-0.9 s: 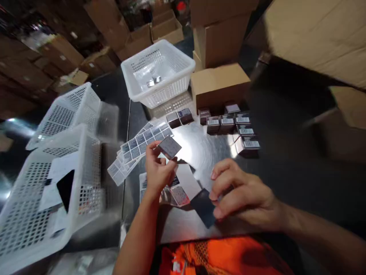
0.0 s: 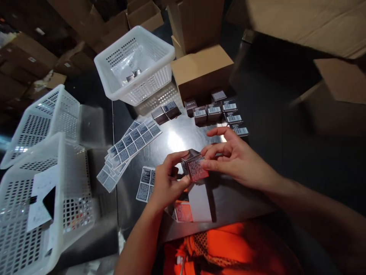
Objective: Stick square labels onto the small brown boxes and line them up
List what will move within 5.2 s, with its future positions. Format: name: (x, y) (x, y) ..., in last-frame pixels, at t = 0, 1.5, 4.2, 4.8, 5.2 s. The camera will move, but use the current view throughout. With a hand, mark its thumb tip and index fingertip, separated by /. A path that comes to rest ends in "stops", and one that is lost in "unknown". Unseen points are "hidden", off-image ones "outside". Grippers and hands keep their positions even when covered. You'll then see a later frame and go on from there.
small brown box: (194, 166) (195, 163) outside outside outside
left hand: (194, 174)/(188, 155) (197, 173)/(192, 155) (190, 178)/(192, 172) (195, 180)/(196, 176) (194, 179)/(196, 174)
right hand: (200, 165)/(208, 138) (195, 162)/(207, 140) outside outside outside

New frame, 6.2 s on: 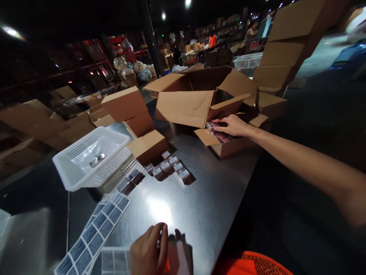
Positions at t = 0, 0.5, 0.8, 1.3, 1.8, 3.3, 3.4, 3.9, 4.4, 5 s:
partly used label sheet: (163, 258) (163, 258) (163, 258) (163, 258) (163, 258) (142, 253) (146, 251) (141, 260) (147, 262) (149, 258)
left hand: (162, 234)/(166, 227) (160, 235)/(167, 228) (161, 231)/(164, 227) (161, 233)/(164, 227) (166, 230)/(168, 229) (124, 223)/(130, 226) (129, 221)/(135, 224) (126, 221)/(132, 227) (129, 221)/(136, 223) (128, 222)/(133, 224)
right hand: (214, 128)/(211, 124) (215, 126)/(211, 126) (217, 124)/(213, 123) (216, 128)/(214, 129) (216, 125)/(209, 125) (148, 224)/(142, 219) (151, 223)/(143, 218) (148, 229)/(144, 232) (149, 228)/(148, 223) (153, 229)/(149, 225)

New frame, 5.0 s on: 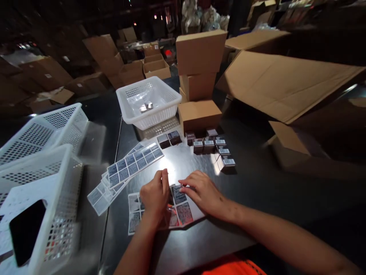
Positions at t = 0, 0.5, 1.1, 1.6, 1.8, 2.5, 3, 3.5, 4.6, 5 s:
small brown box: (198, 147) (198, 147) (188, 151) (183, 176) (188, 180) (193, 185) (193, 186) (193, 185) (183, 177) (162, 166)
partly used label sheet: (170, 208) (161, 204) (172, 220) (185, 221) (185, 221) (185, 221) (185, 221) (185, 221) (185, 221) (170, 206)
square dark label: (179, 194) (187, 201) (191, 190) (195, 181) (209, 178) (196, 183) (196, 183) (196, 183) (185, 177) (163, 164)
left hand: (162, 172)/(164, 176) (152, 168)/(153, 172) (178, 175)/(173, 169) (184, 187)/(179, 169) (189, 186)/(181, 172) (189, 190)/(185, 175) (189, 191)/(186, 175) (189, 190)/(185, 175) (184, 185)/(174, 170) (169, 173)/(151, 163)
right hand: (181, 191)/(178, 185) (186, 200)/(182, 197) (193, 154)/(183, 146) (200, 191)/(202, 179) (214, 173)/(214, 173) (199, 177)/(204, 158) (199, 178)/(204, 159) (199, 178)/(204, 160) (194, 179)/(199, 160) (184, 211)/(179, 191)

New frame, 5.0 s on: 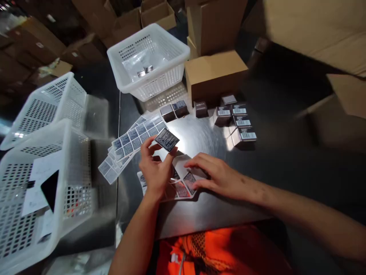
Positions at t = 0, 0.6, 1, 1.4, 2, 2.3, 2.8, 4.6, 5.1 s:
small brown box: (167, 141) (167, 139) (171, 145) (180, 145) (195, 155) (196, 157) (201, 158) outside hidden
partly used label sheet: (176, 181) (175, 177) (177, 186) (190, 196) stops
square dark label: (167, 139) (167, 139) (172, 143) (180, 144) hidden hidden hidden hidden hidden
square dark label: hidden hidden hidden (245, 167) (223, 121) (216, 155) (205, 160) hidden hidden
left hand: (174, 148)/(154, 138) (174, 147)/(155, 138) (177, 151)/(162, 142) (188, 155)/(172, 138) (195, 164)/(189, 145) (200, 166)/(192, 146) (201, 167)/(194, 148) (196, 163)/(186, 149) (182, 156)/(181, 143)
right hand: (191, 186)/(185, 167) (193, 172)/(191, 173) (190, 179)/(186, 181) (211, 187)/(229, 170) (216, 159)/(228, 134) (221, 148)/(222, 140) (208, 152)/(218, 132) outside (226, 184)/(221, 154)

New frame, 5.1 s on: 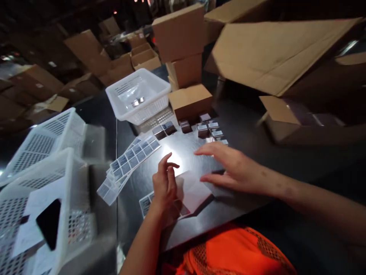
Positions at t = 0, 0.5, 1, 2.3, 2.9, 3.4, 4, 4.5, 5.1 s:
small brown box: (202, 131) (202, 131) (202, 131) (182, 165) (189, 170) (189, 169) (185, 168) (166, 158) (161, 157)
partly used label sheet: (180, 197) (174, 194) (178, 193) (193, 194) (193, 194) (193, 194) (193, 194) (173, 191) (174, 187)
square dark label: hidden hidden hidden (199, 146) (185, 165) (185, 165) (184, 165) (165, 157) (160, 156)
left hand: (171, 165)/(170, 155) (162, 161)/(163, 159) (162, 160)/(166, 160) (182, 169)/(173, 157) (184, 174)/(179, 160) (185, 173)/(179, 160) (185, 171)/(176, 158) (170, 162)/(156, 153) (166, 160)/(152, 153)
right hand: (202, 178)/(194, 156) (180, 175)/(176, 173) (181, 176)/(180, 180) (199, 149)/(199, 146) (185, 161)/(190, 140) (185, 162)/(191, 142) (186, 158)/(196, 138) (182, 186)/(179, 182) (185, 172)/(184, 170)

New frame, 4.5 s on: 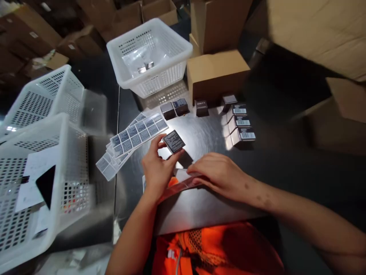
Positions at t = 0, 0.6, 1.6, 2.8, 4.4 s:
small brown box: (174, 142) (168, 140) (168, 139) (200, 161) outside
partly used label sheet: (180, 183) (183, 180) (181, 176) (210, 198) (210, 198)
left hand: (180, 149)/(165, 135) (175, 146)/(159, 134) (175, 145)/(159, 136) (199, 171)/(193, 151) (199, 163)/(185, 144)
right hand: (192, 179)/(189, 174) (199, 166)/(197, 162) (197, 188)/(190, 189) (209, 158)/(216, 133) outside

